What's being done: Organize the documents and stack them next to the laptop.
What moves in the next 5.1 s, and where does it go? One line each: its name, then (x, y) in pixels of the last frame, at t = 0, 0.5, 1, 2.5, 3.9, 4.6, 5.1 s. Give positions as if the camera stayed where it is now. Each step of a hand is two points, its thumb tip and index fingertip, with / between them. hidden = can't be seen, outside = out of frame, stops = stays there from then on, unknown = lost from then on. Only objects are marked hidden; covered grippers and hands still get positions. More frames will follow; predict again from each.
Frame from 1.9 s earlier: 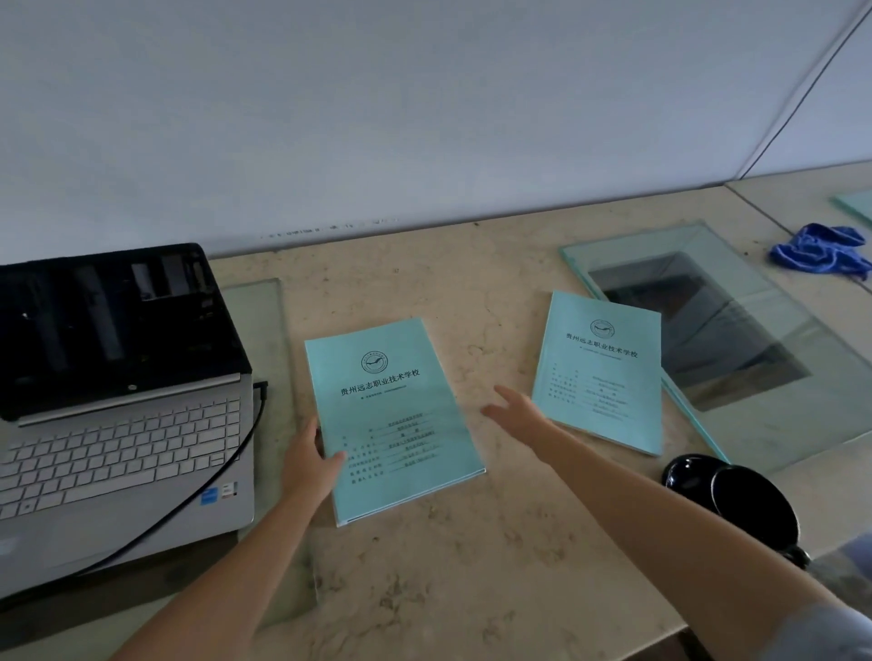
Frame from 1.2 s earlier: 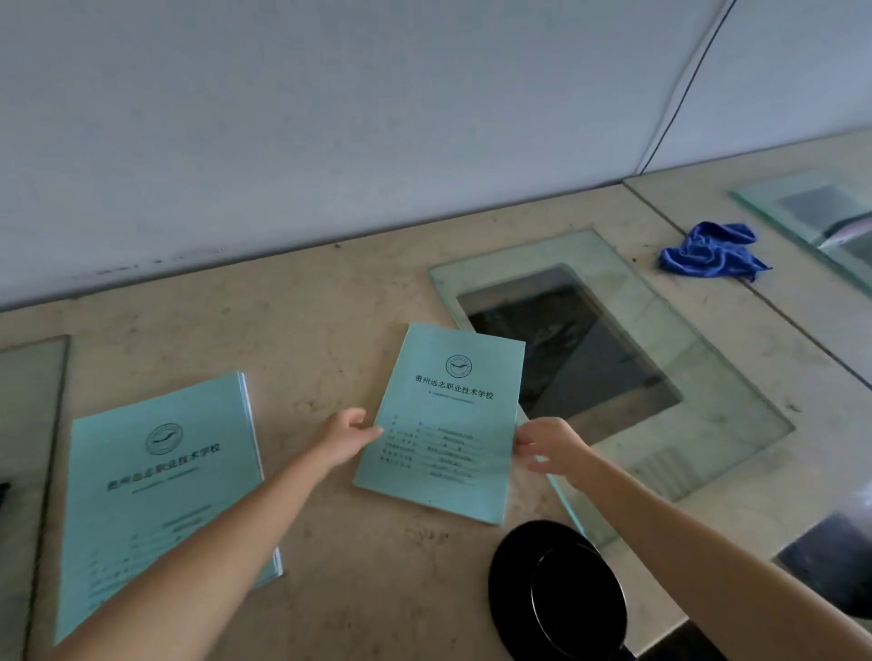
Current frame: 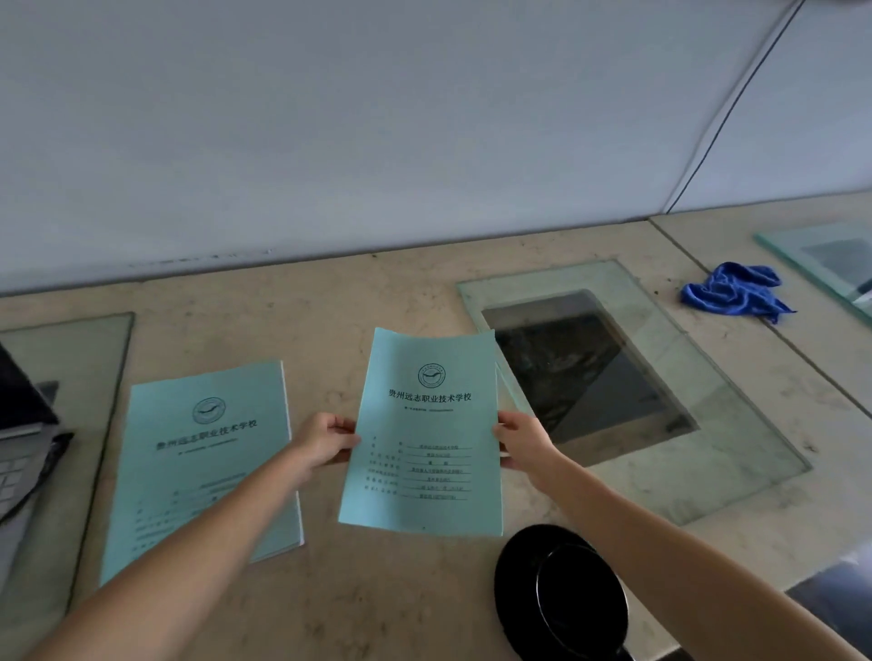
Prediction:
teal booklet: (426, 429) (235, 477) (180, 483) (186, 469) (204, 459) (155, 420) (139, 446)
stack of teal booklets: (204, 463) (204, 463) hidden hidden (205, 465) (171, 414) (151, 437)
left hand: (354, 444)/(356, 436) (166, 510)/(166, 498) (111, 523)/(115, 510) (116, 505)/(128, 487) (157, 440)/(155, 441) (99, 445)/(90, 413) (82, 480)/(93, 433)
right hand: (497, 434)/(476, 423) (335, 451)/(310, 453) (286, 455)/(275, 462) (300, 454)/(282, 463) (283, 439)/(284, 441) (241, 376)/(242, 362) (214, 401)/(208, 384)

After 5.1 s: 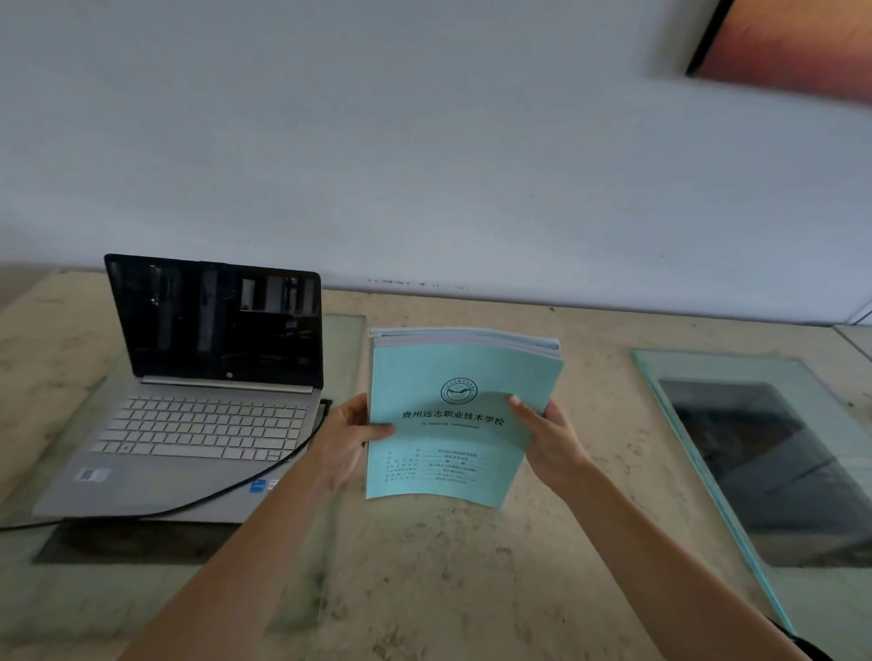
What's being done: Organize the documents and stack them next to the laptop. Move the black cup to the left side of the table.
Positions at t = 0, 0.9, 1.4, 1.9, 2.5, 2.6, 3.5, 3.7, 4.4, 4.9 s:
teal booklet: (454, 421) (447, 399) (429, 367) (418, 337) (417, 333) stops
stack of teal booklets: (454, 417) (447, 394) hidden hidden hidden hidden (422, 337) stops
left hand: (392, 437)/(395, 403) (385, 412)/(395, 381) (385, 351)/(387, 345) (372, 333)/(385, 321) (364, 314)/(353, 300) (362, 313)/(348, 301) (646, 416)/(610, 382) (803, 520)/(713, 471) outside/(778, 600) outside/(767, 611)
right hand: (510, 401)/(497, 387) (498, 409)/(492, 385) (471, 355)/(469, 348) (453, 329)/(452, 328) (460, 324)/(469, 317) (466, 342)/(472, 333) (718, 427)/(717, 415) (849, 501)/(848, 483) outside/(840, 646) outside/(818, 652)

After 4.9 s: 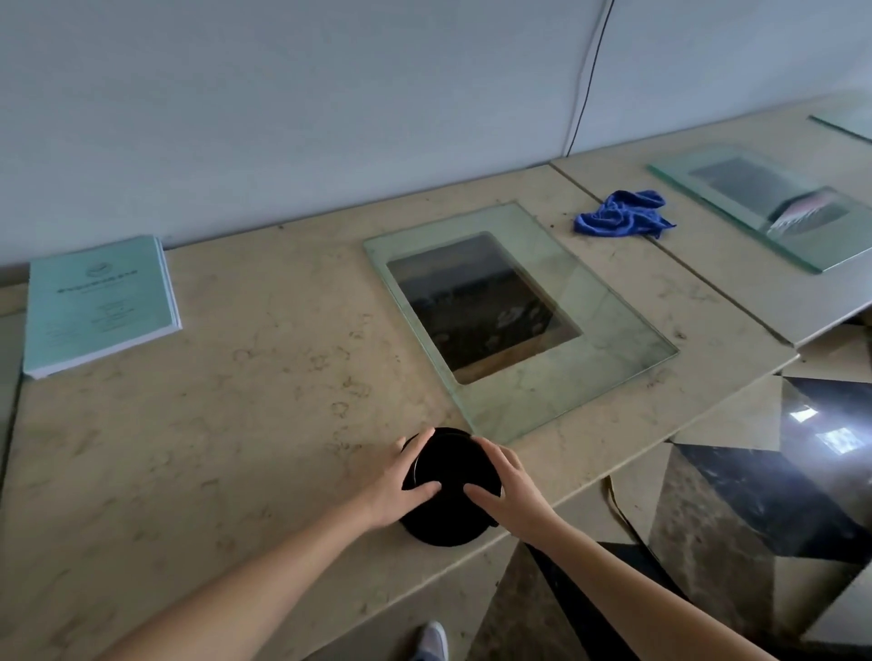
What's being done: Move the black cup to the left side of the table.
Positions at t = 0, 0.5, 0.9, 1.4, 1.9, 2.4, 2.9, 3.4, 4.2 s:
black cup with saucer: (448, 485) (405, 511) (218, 579) outside outside outside outside outside outside
left hand: (439, 480)/(432, 425) (383, 510)/(375, 461) (128, 619)/(123, 561) outside outside outside outside outside outside
right hand: (463, 482)/(471, 437) (429, 503)/(421, 462) (206, 575)/(193, 530) outside outside outside outside outside outside

